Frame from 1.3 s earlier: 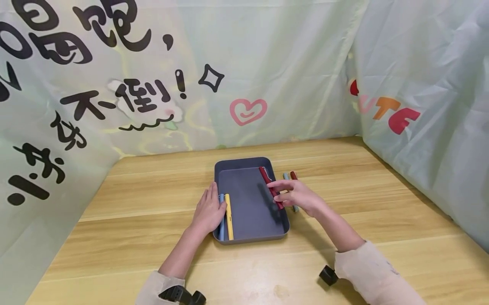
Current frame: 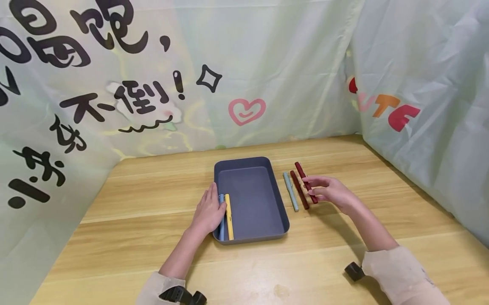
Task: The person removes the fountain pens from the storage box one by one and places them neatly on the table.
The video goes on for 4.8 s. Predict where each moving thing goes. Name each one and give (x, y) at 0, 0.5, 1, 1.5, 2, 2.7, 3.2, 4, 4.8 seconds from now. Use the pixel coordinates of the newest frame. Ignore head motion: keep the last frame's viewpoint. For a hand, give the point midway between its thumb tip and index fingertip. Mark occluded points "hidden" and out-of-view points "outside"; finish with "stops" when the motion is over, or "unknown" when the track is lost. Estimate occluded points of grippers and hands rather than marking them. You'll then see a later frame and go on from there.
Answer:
right hand: (312, 186) (314, 188) (315, 189) (316, 190) (315, 191) (317, 191) (318, 192) (317, 189) (276, 193)

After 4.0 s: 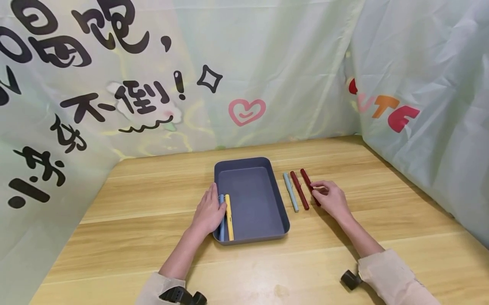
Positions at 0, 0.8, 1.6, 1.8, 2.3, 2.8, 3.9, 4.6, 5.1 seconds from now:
right hand: (318, 189) (276, 193) (236, 207) (232, 211) (230, 217) (232, 219) (235, 221) (240, 218) (239, 218)

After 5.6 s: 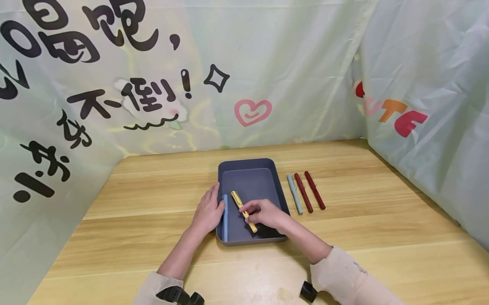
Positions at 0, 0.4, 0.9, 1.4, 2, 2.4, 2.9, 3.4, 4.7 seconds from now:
yellow fountain pen: (244, 212) (249, 209) (258, 206) (268, 202) (280, 197) (288, 195) (299, 191) (314, 187) (324, 188)
right hand: (247, 218) (252, 216) (261, 212) (272, 208) (283, 204) (292, 200) (304, 197) (317, 192) (330, 192)

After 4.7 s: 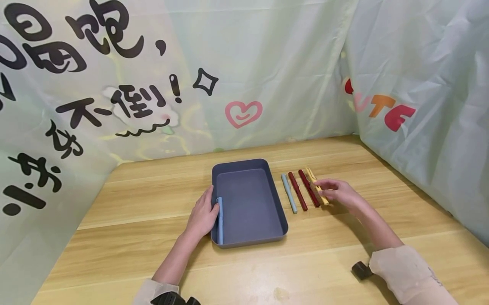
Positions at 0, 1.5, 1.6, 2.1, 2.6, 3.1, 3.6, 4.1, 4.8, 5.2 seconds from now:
right hand: (322, 189) (325, 190) (324, 190) (324, 191) (326, 190) (327, 190) (326, 190) (326, 189) (322, 185) (300, 186)

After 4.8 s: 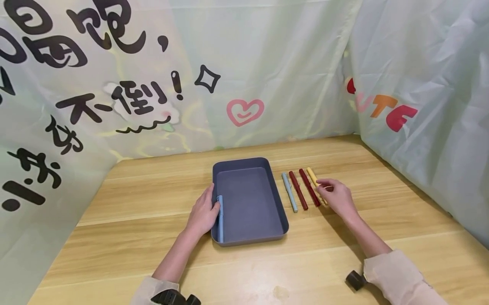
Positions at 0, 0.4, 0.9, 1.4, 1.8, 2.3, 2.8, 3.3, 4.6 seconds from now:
yellow fountain pen: (318, 186) (306, 186) stops
blue fountain pen: (221, 219) (221, 219) (221, 219) (221, 219) (221, 219) (220, 217) (228, 214) (229, 215) (234, 212)
right hand: (323, 185) (301, 186) (269, 193) (241, 207) (228, 215) (224, 223) (230, 222) (230, 226) (235, 220)

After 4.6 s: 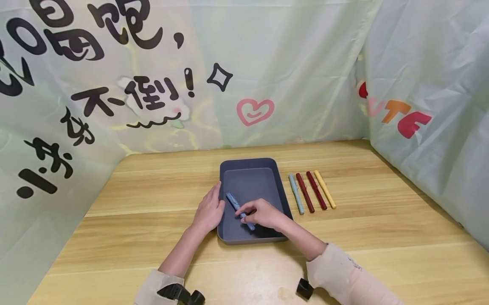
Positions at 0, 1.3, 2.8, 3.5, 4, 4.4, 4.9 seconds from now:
blue fountain pen: (241, 211) (262, 196) (289, 189) (296, 184) (300, 184) (304, 183) (314, 182)
right hand: (242, 219) (265, 203) (292, 192) (300, 190) (305, 190) (309, 189) (319, 187)

